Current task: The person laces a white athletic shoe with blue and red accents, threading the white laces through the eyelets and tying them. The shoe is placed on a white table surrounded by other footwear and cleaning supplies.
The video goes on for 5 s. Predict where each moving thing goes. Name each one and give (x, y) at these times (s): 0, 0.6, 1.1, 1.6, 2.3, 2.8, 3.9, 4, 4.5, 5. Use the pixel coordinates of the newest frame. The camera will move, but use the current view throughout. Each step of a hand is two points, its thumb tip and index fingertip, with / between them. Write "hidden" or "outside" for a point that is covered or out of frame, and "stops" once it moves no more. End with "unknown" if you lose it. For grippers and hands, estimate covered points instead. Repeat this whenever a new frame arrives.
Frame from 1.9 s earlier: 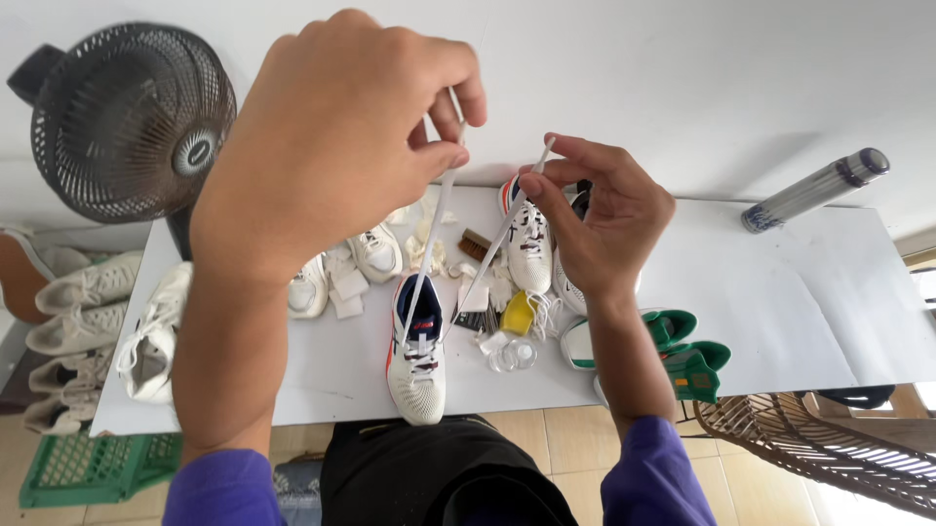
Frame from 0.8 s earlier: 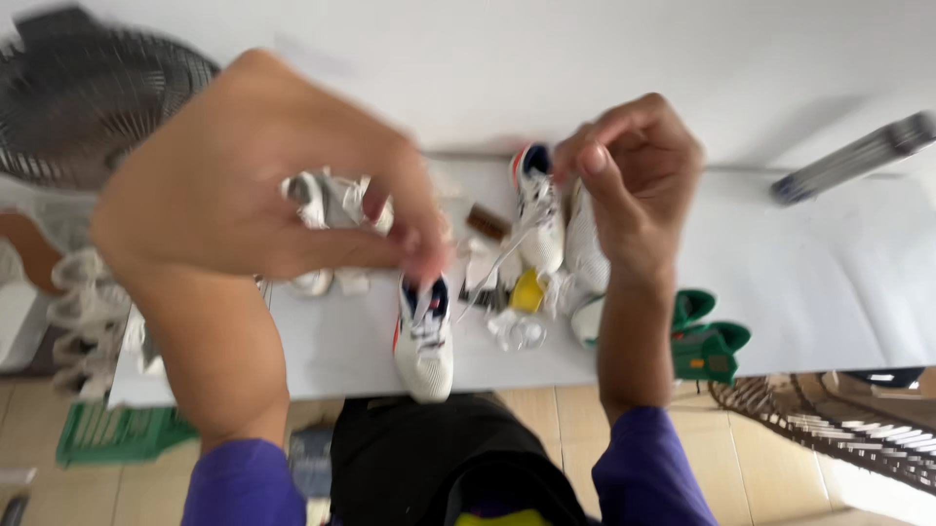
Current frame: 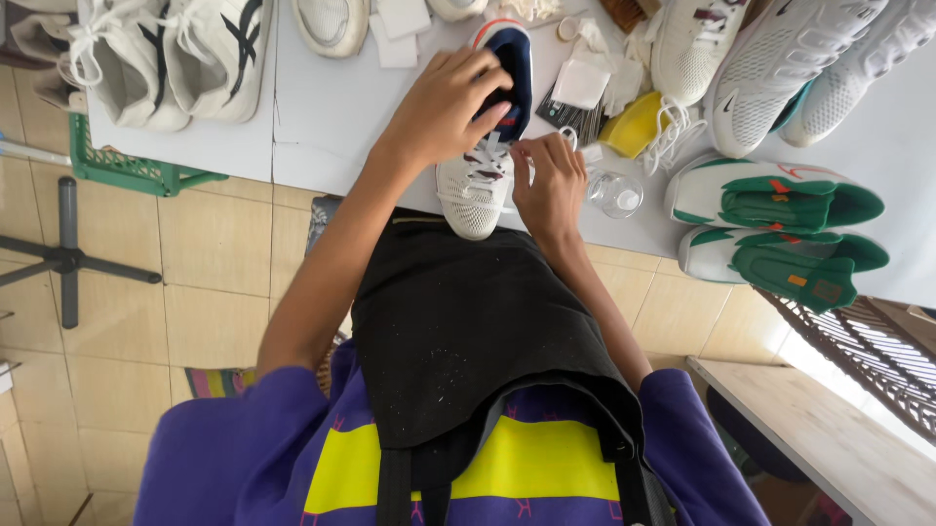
white sneaker with blue and red accents: (483, 131) (487, 133) (502, 104) (490, 123) stops
white shoelace: (486, 164) (488, 158) (501, 138) (479, 144) (489, 150) (485, 141) (487, 148) stops
left hand: (509, 104)/(505, 90) (528, 110)/(506, 130) (522, 83)/(494, 97) (406, 158)/(403, 177) (480, 141)/(461, 128) (415, 134)/(409, 136) (472, 143)/(472, 120) (471, 136)/(477, 127) (459, 135)/(450, 157) (464, 127)/(463, 134)
right hand: (517, 146)/(517, 151) (502, 140)/(502, 145) (456, 205)/(441, 208) (504, 160)/(530, 126) (537, 153)/(535, 144) (523, 156)/(527, 146) (519, 158)/(542, 119) (520, 153)/(530, 136) (510, 131)/(528, 157) (504, 134)/(520, 153)

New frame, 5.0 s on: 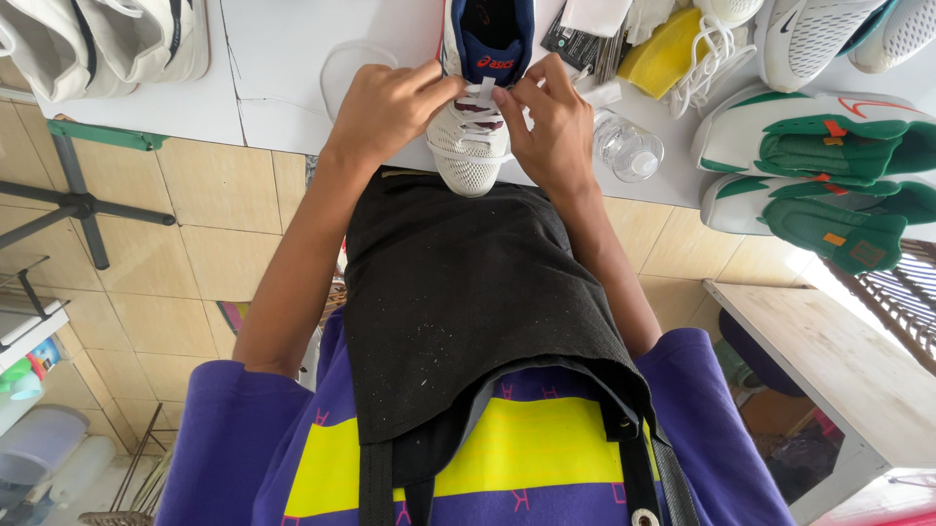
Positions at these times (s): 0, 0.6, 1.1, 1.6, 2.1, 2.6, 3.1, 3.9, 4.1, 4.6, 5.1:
white sneaker with blue and red accents: (478, 80) (475, 74) (462, 62) (463, 54) (477, 56) (474, 60) (471, 58) (470, 65) (479, 58) stops
white shoelace: (477, 107) (472, 108) (466, 115) (476, 105) (476, 105) (467, 94) (457, 90) (431, 74) (441, 105) (455, 112) (473, 91)
left hand: (450, 78)/(449, 89) (465, 114)/(449, 131) (475, 116)/(465, 138) (478, 103)/(465, 131) (467, 95)/(459, 119) (470, 76)/(451, 48) (448, 78)/(441, 50) (277, 36)/(283, 35) (385, 70)/(408, 52) (387, 135)/(370, 166) (447, 59)/(439, 68)
right hand: (498, 88)/(519, 110) (481, 100)/(468, 87) (464, 113)/(457, 57) (463, 92)/(457, 75) (479, 108)/(472, 87) (474, 63)/(489, 66) (464, 57)/(472, 66) (470, 97)/(485, 98) (476, 98)/(486, 83) (504, 48)/(508, 48) (503, 54)/(508, 66)

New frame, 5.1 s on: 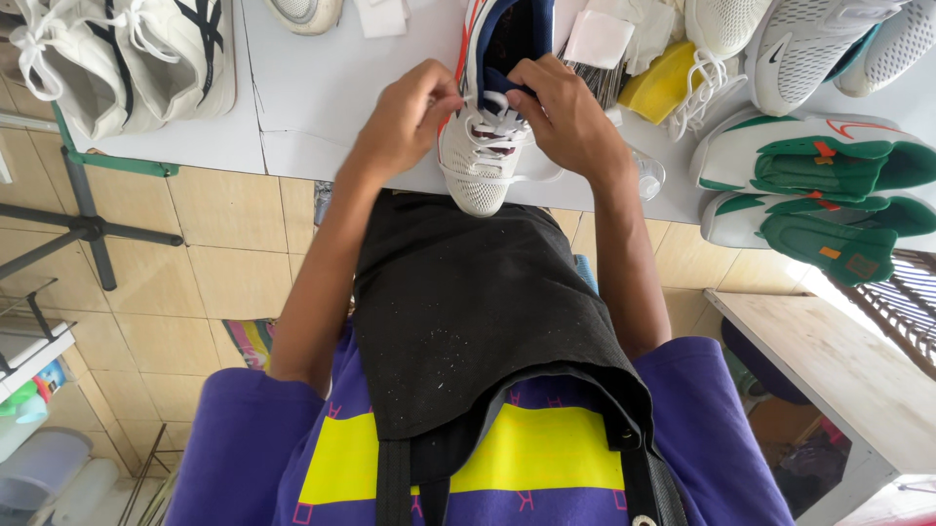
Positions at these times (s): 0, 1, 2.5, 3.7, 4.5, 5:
white shoelace: (483, 124) (466, 119) (488, 146) stops
left hand: (458, 96)/(450, 104) (437, 102)/(447, 91) (495, 153)/(490, 145) (499, 145)/(505, 70) (485, 136)/(501, 107) (481, 148)/(462, 113)
right hand: (510, 91)/(515, 101) (472, 135)/(489, 141) (508, 145)/(502, 150) (509, 90)/(511, 95) (508, 123)/(514, 130) (587, 180)/(592, 193)

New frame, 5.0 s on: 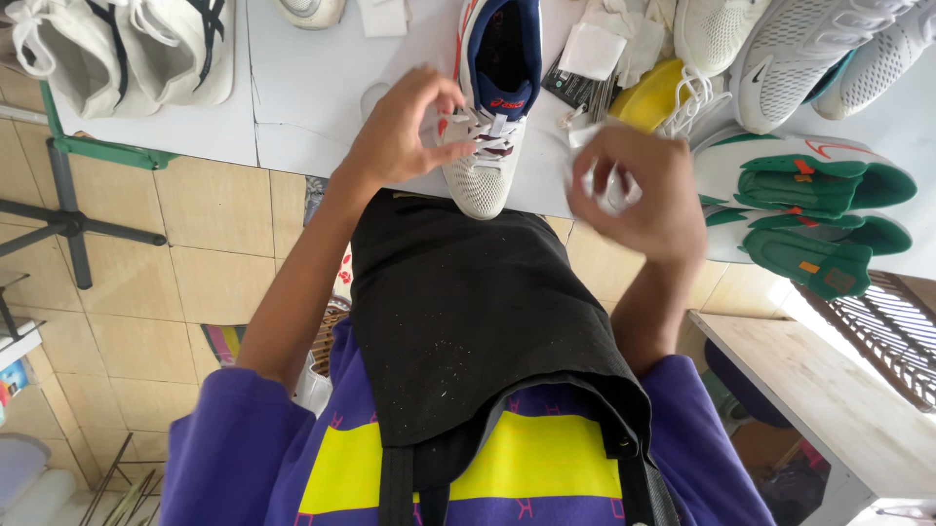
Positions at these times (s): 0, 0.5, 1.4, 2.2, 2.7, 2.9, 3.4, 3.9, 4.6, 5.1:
white shoelace: (490, 140) (483, 133) (485, 126) (484, 135) (487, 135) (495, 142) (516, 148) (502, 142) (507, 139) (503, 135)
left hand: (476, 146)/(459, 110) (452, 157)/(439, 151) (460, 119)/(451, 104) (466, 134)/(451, 107) (453, 129)/(445, 101) (483, 148)/(476, 109) (465, 132)/(460, 148) (503, 150)/(514, 134) (558, 120)/(527, 122) (522, 90)/(504, 102)
right hand: (579, 177)/(584, 189) (520, 132)/(517, 141) (518, 126)/(534, 114) (493, 133)/(521, 143) (500, 148)/(514, 157) (497, 179)/(503, 152) (601, 179)/(588, 175) (519, 146)/(523, 161) (558, 116)/(555, 133) (551, 102)/(564, 114)

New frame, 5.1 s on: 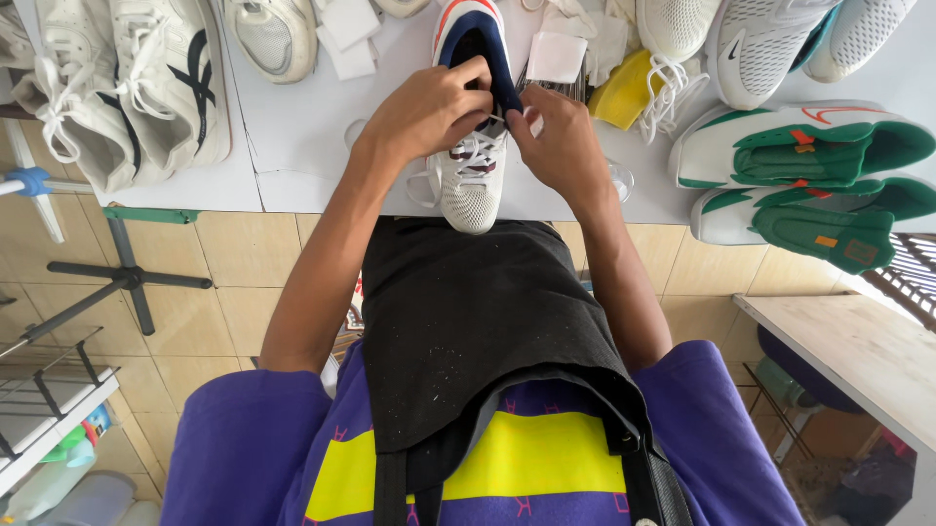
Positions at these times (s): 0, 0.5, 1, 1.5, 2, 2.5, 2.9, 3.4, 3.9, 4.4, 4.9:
left hand: (486, 105)/(470, 119) (491, 117)/(487, 121) (500, 123)/(493, 128) (497, 127)/(487, 127) (491, 129)/(479, 133) (501, 130)/(490, 130) (499, 130)/(485, 132) (495, 136)/(489, 135) (513, 100)/(474, 117) (450, 127)/(434, 132) (414, 144)/(414, 158)
right hand: (513, 113)/(527, 123) (505, 139)/(509, 123) (521, 121)/(522, 134) (517, 148)/(524, 97) (653, 120)/(633, 159) (517, 131)/(522, 129) (564, 169)/(561, 108) (547, 155)/(540, 167) (509, 132)/(514, 131) (471, 122)/(484, 122) (487, 146)/(505, 106)

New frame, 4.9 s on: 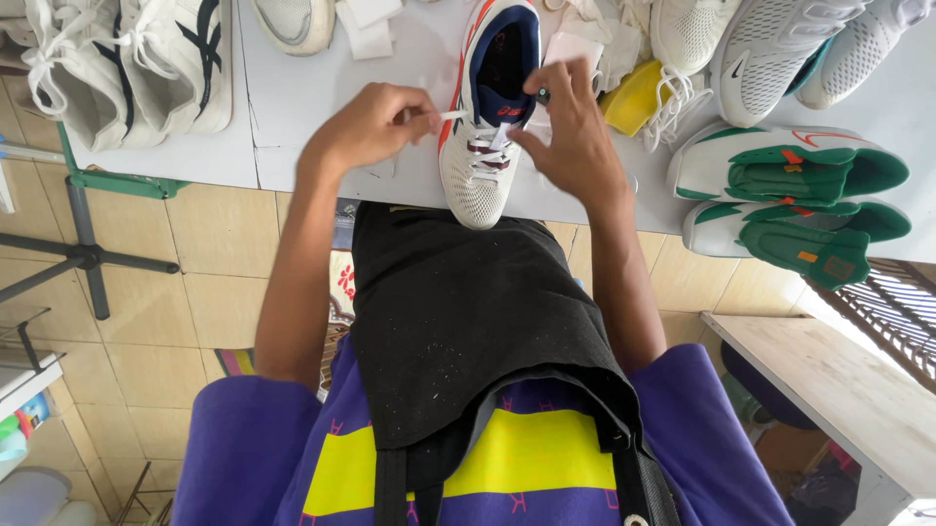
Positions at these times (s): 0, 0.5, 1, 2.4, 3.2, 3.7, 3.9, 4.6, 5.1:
white shoelace: (484, 145) (503, 168) (526, 328) (556, 479) (501, 143) (497, 144) (497, 138) stops
left hand: (437, 122)/(434, 137) (472, 247)/(472, 303) (602, 48)/(538, 307) unknown
right hand: (508, 131)/(533, 91) (599, 194)/(580, 188) (757, 185)/(744, 219) unknown

